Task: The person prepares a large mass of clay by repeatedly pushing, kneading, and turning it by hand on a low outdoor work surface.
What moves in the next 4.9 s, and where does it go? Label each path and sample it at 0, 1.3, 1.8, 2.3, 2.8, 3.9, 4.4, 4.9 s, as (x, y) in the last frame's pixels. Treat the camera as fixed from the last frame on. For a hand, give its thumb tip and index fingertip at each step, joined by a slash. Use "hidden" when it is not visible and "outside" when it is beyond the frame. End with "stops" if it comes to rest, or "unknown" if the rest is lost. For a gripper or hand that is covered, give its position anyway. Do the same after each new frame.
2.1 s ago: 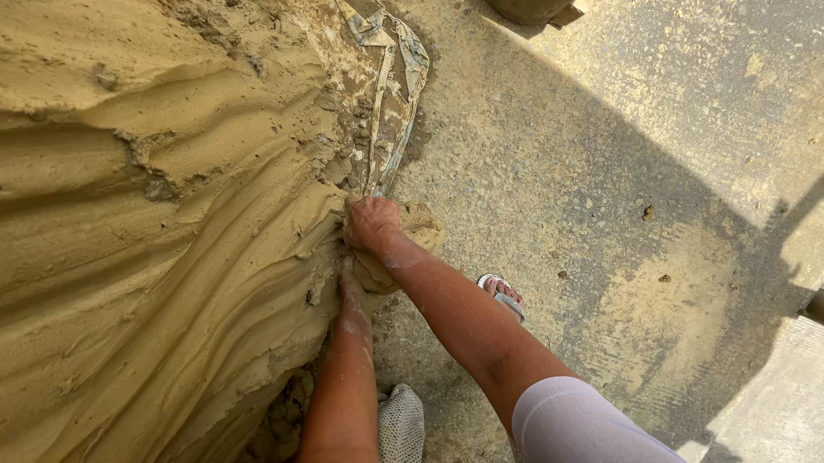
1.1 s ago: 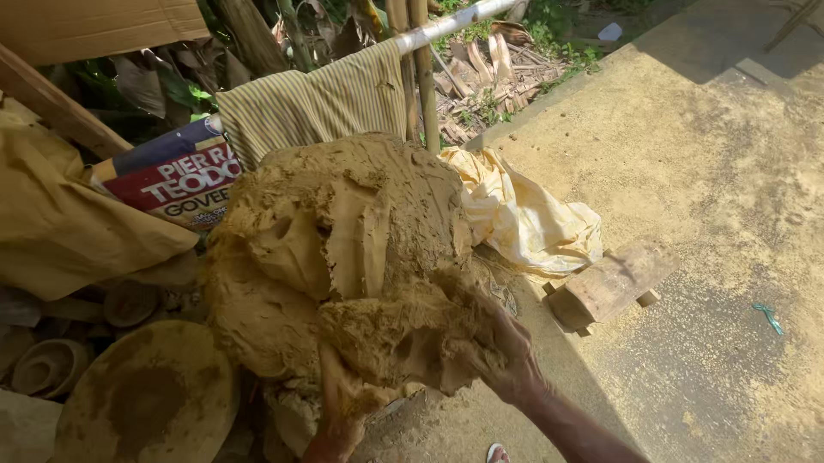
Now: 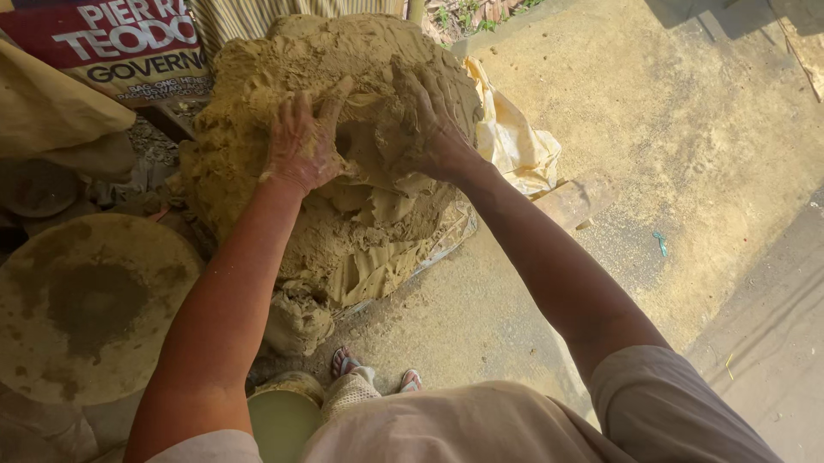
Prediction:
lump of wet brown clay: (369, 144) (359, 116) (352, 125) (345, 130) (356, 118) (358, 128) (371, 133) (393, 127)
left hand: (327, 150)/(336, 93) (306, 105)/(297, 65) (316, 113)/(320, 99) (313, 115)/(310, 78) (338, 118)/(328, 44) (339, 147)/(318, 68) (351, 154)/(334, 80) (360, 150)/(354, 90)
right hand: (396, 176)/(410, 73) (372, 133)/(399, 61) (379, 144)/(399, 73) (378, 154)/(390, 79) (363, 159)/(387, 74) (386, 176)/(392, 80) (388, 159)/(414, 84) (445, 122)/(430, 81)

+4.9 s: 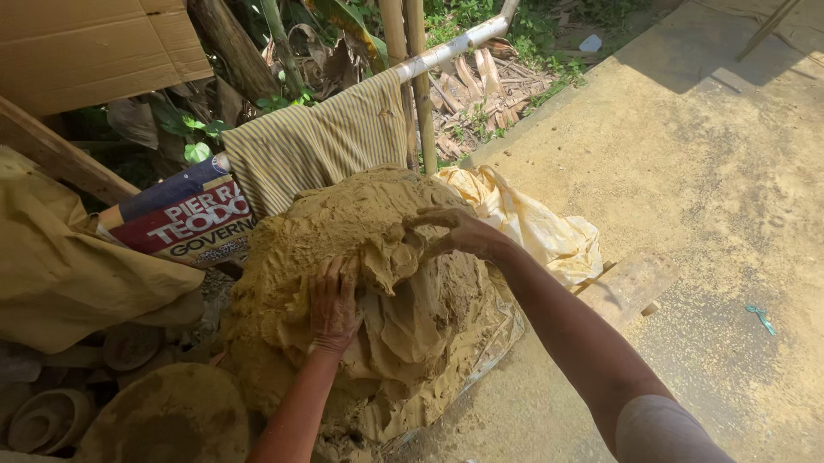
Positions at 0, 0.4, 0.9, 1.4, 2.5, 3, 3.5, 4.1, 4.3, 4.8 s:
lump of wet brown clay: (384, 268) (350, 295) (364, 270) (405, 362) (327, 310) (322, 253) (330, 271) (327, 253) (318, 257) (308, 260)
left hand: (361, 289)/(344, 246) (312, 324)/(246, 274) (327, 318)/(305, 289) (346, 365)/(350, 359) (331, 346)/(298, 272) (293, 254)/(294, 240) (314, 286)/(288, 240) (302, 251)/(299, 230) (246, 298)/(254, 269) (296, 312)/(284, 293)
right hand: (427, 258)/(412, 220) (396, 311)/(383, 240) (388, 265)/(395, 231) (460, 325)/(450, 297) (343, 352)/(315, 267) (333, 237)/(321, 200) (343, 257)/(335, 215) (337, 249)/(337, 209) (331, 242)/(335, 206) (334, 236)/(335, 202)

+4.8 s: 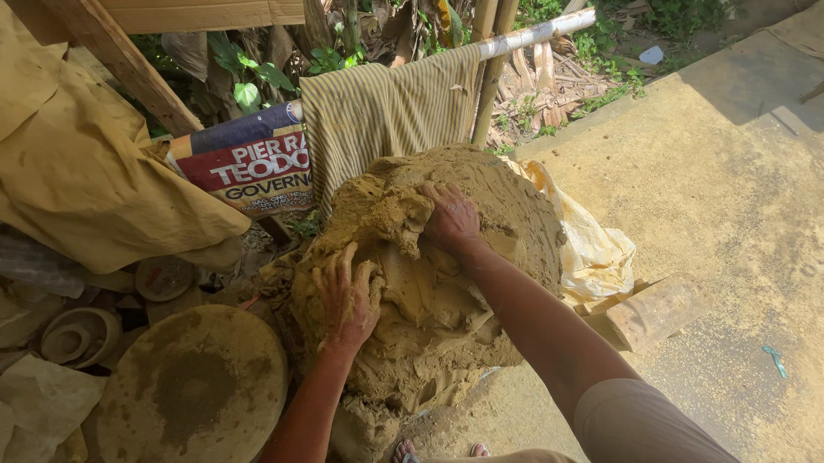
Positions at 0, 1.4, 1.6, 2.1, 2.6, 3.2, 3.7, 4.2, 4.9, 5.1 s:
lump of wet brown clay: (393, 238) (403, 241) (403, 238) (440, 278) (432, 239) (448, 271) (447, 237) (439, 313) (451, 274) (451, 236)
left hand: (376, 286)/(367, 266) (285, 327)/(269, 309) (286, 134)/(251, 102) (403, 266)/(423, 229) (392, 216)/(388, 200) (436, 322)/(424, 241) (414, 218)/(419, 184) (407, 332)/(430, 313) (414, 256)/(428, 236) (419, 226)/(429, 201)
right hand: (418, 219)/(424, 185) (419, 220)/(427, 192) (419, 233)/(429, 186) (454, 325)/(481, 253) (466, 244)/(475, 206) (456, 328)/(487, 247) (462, 217)/(484, 189) (487, 368)/(488, 330) (463, 286)/(477, 239) (477, 233)/(485, 222)

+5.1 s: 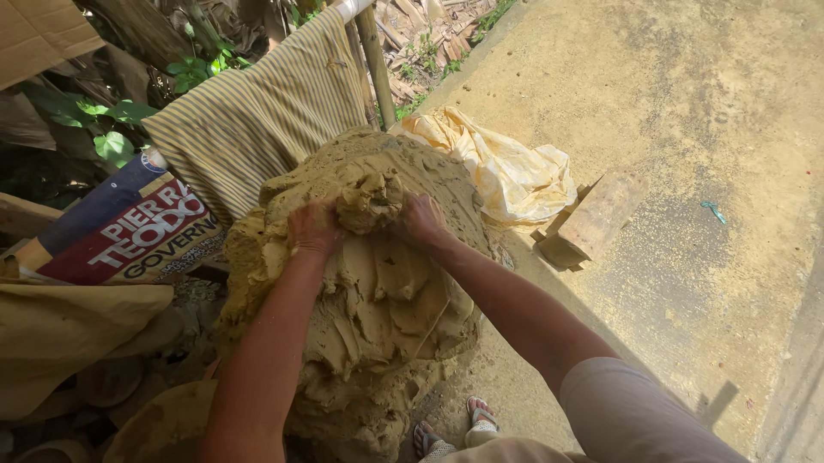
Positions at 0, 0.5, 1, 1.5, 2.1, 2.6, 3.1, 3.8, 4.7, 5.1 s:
lump of wet brown clay: (369, 219) (387, 325) (392, 275) (383, 281) (368, 274) (384, 289) (357, 265) (445, 366) (329, 308) (359, 309)
left hand: (334, 220)/(333, 190) (389, 363)/(375, 280) (376, 254)/(369, 240) (359, 244)/(355, 221) (270, 199)/(259, 171) (386, 328)/(327, 289) (309, 271)/(284, 258) (399, 374)/(388, 367) (357, 397)/(278, 360) (350, 355)/(325, 284)
right hand: (393, 207)/(398, 192) (433, 369)/(419, 304) (394, 300)/(414, 227) (403, 306)/(415, 239) (421, 269)/(412, 234) (422, 252)/(409, 228) (420, 259)/(408, 225) (489, 334)/(494, 298) (260, 221)/(255, 203) (382, 287)/(357, 245)

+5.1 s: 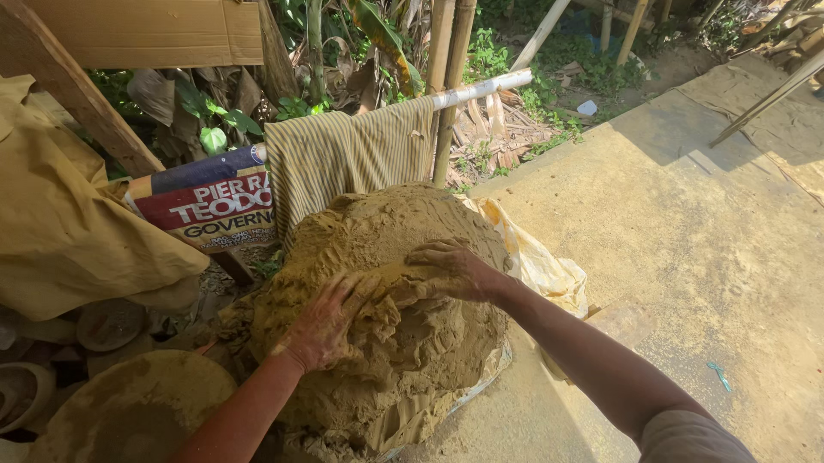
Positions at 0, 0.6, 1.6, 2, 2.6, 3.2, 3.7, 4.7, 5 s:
lump of wet brown clay: (393, 315) (378, 271) (384, 318) (384, 291) (381, 284) (402, 326) (382, 258) (410, 330) (407, 305)
left hand: (367, 356)/(373, 282) (344, 263)/(327, 246) (364, 364)/(361, 284) (348, 290)/(353, 261) (353, 284)/(341, 258) (416, 361)/(390, 294) (362, 261)/(355, 227) (412, 370)/(415, 303) (400, 302)/(393, 266)
right hand: (422, 298)/(409, 261) (396, 264)/(415, 204) (420, 359)/(416, 286) (407, 323)/(404, 251) (396, 285)/(410, 237) (411, 379)/(417, 291) (395, 245)/(404, 218) (431, 385)/(436, 294) (424, 316)/(433, 258)

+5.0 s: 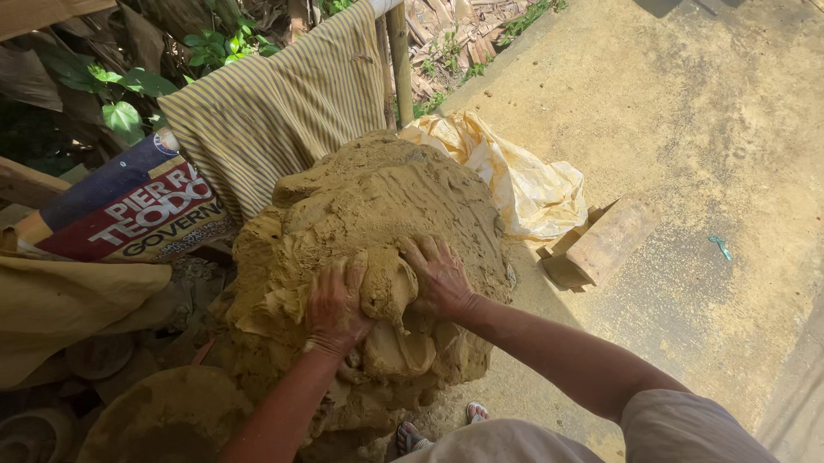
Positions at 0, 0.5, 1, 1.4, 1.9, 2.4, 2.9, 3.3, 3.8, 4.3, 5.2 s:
lump of wet brown clay: (384, 298) (372, 248) (403, 335) (399, 299) (393, 253) (415, 315) (415, 303) (399, 314) (390, 307) (373, 295) (371, 293)
left hand: (375, 292)/(357, 255) (348, 241)/(325, 211) (404, 387)/(386, 290) (377, 286)/(371, 260) (364, 237)/(349, 213) (404, 323)/(394, 277) (395, 336)/(395, 321) (268, 365)/(258, 367) (311, 202)/(289, 153) (325, 287)/(287, 249) (310, 276)/(273, 247)
right hand: (405, 304)/(400, 237) (383, 252)/(395, 213) (448, 391)/(450, 319) (414, 311)/(418, 248) (410, 248)/(419, 217) (436, 314)/(452, 262) (436, 318)/(456, 259) (466, 284)/(454, 245) (430, 335)/(425, 271) (416, 268)/(411, 238) (428, 266)/(416, 238)

